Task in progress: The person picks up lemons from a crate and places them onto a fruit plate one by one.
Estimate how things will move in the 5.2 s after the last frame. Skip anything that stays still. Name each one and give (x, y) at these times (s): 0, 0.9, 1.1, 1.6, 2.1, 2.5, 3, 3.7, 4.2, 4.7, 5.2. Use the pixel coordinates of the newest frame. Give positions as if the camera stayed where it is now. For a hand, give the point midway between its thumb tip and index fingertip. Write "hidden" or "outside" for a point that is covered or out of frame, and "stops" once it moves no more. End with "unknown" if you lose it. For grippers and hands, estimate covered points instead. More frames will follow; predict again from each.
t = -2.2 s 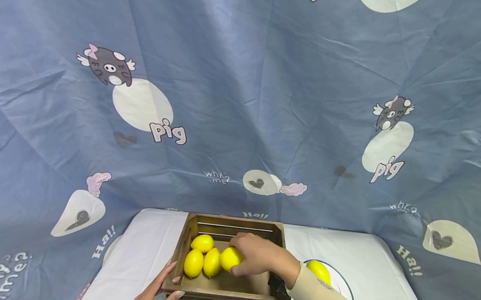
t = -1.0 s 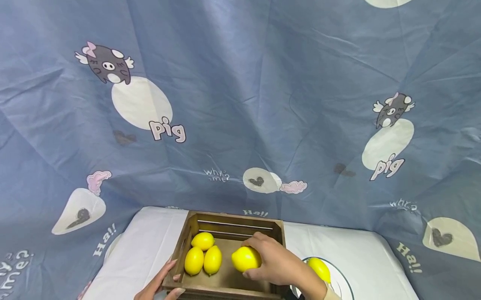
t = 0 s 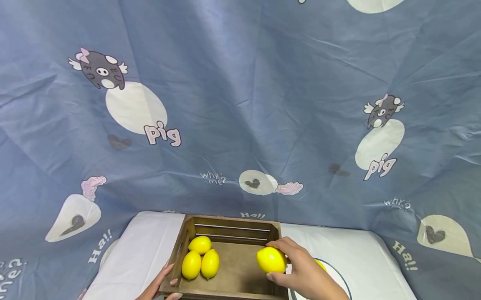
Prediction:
yellow lemon: (271, 260) (318, 263) (323, 265) (341, 266) (345, 273) (346, 276) (340, 276) (335, 276) (332, 274) (331, 273) (330, 272)
right hand: (261, 261) (304, 261) (311, 263) (329, 263) (337, 272) (337, 276) (333, 279) (327, 278) stops

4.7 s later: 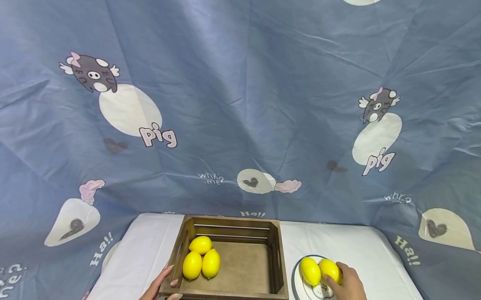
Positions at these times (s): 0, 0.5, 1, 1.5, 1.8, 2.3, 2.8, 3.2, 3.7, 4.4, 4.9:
right hand: (327, 273) (326, 273) (329, 272) (328, 262) (323, 257) (315, 249) (305, 248) (295, 247) (279, 241) (257, 234) (247, 236)

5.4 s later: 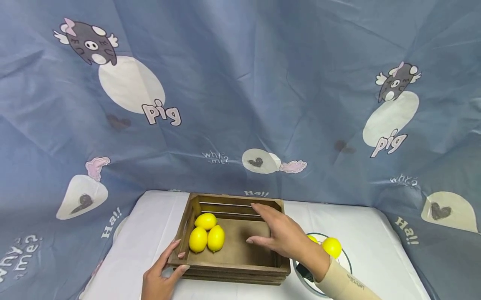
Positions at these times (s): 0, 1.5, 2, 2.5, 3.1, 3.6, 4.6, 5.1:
right hand: (245, 221) (226, 223) (218, 224) (214, 228) (210, 230) (207, 234) (210, 241) (211, 242)

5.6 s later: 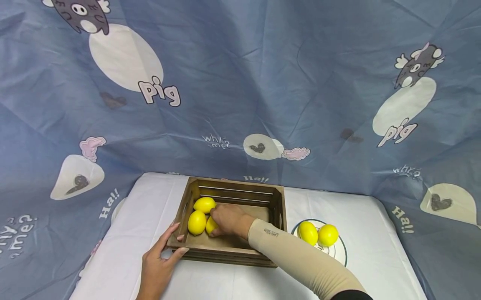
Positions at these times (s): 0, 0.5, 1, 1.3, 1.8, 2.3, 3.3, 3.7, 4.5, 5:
yellow lemon: (214, 224) (214, 224) (215, 224) (216, 224) (216, 221) (215, 218) (221, 213) (225, 214) (228, 213) (231, 217)
right hand: (209, 228) (210, 227) (211, 229) (212, 229) (211, 224) (210, 221) (216, 214) (219, 214) (222, 212) (225, 215)

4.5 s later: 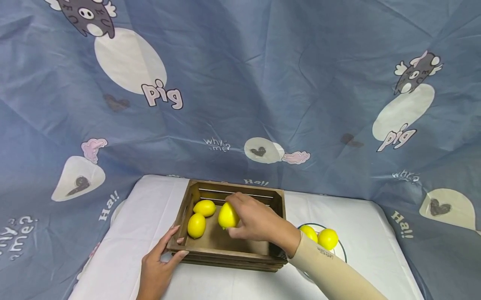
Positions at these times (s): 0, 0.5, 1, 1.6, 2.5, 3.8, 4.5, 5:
yellow lemon: (228, 216) (232, 219) (243, 219) (256, 220) (281, 227) (322, 236) (333, 247) (336, 250)
right hand: (223, 215) (226, 218) (235, 218) (249, 220) (274, 226) (314, 234) (327, 245) (331, 248)

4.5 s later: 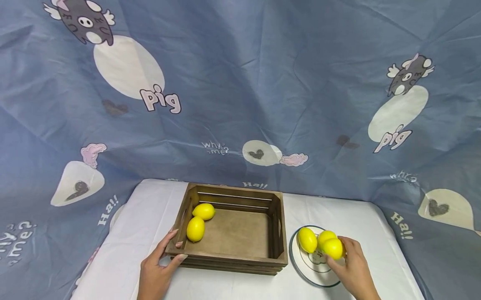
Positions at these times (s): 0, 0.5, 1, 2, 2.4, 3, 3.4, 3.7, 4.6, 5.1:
right hand: (327, 246) (331, 250) (328, 254) (326, 251) (327, 248) (325, 235) (320, 228) (305, 220) (252, 206) (232, 206)

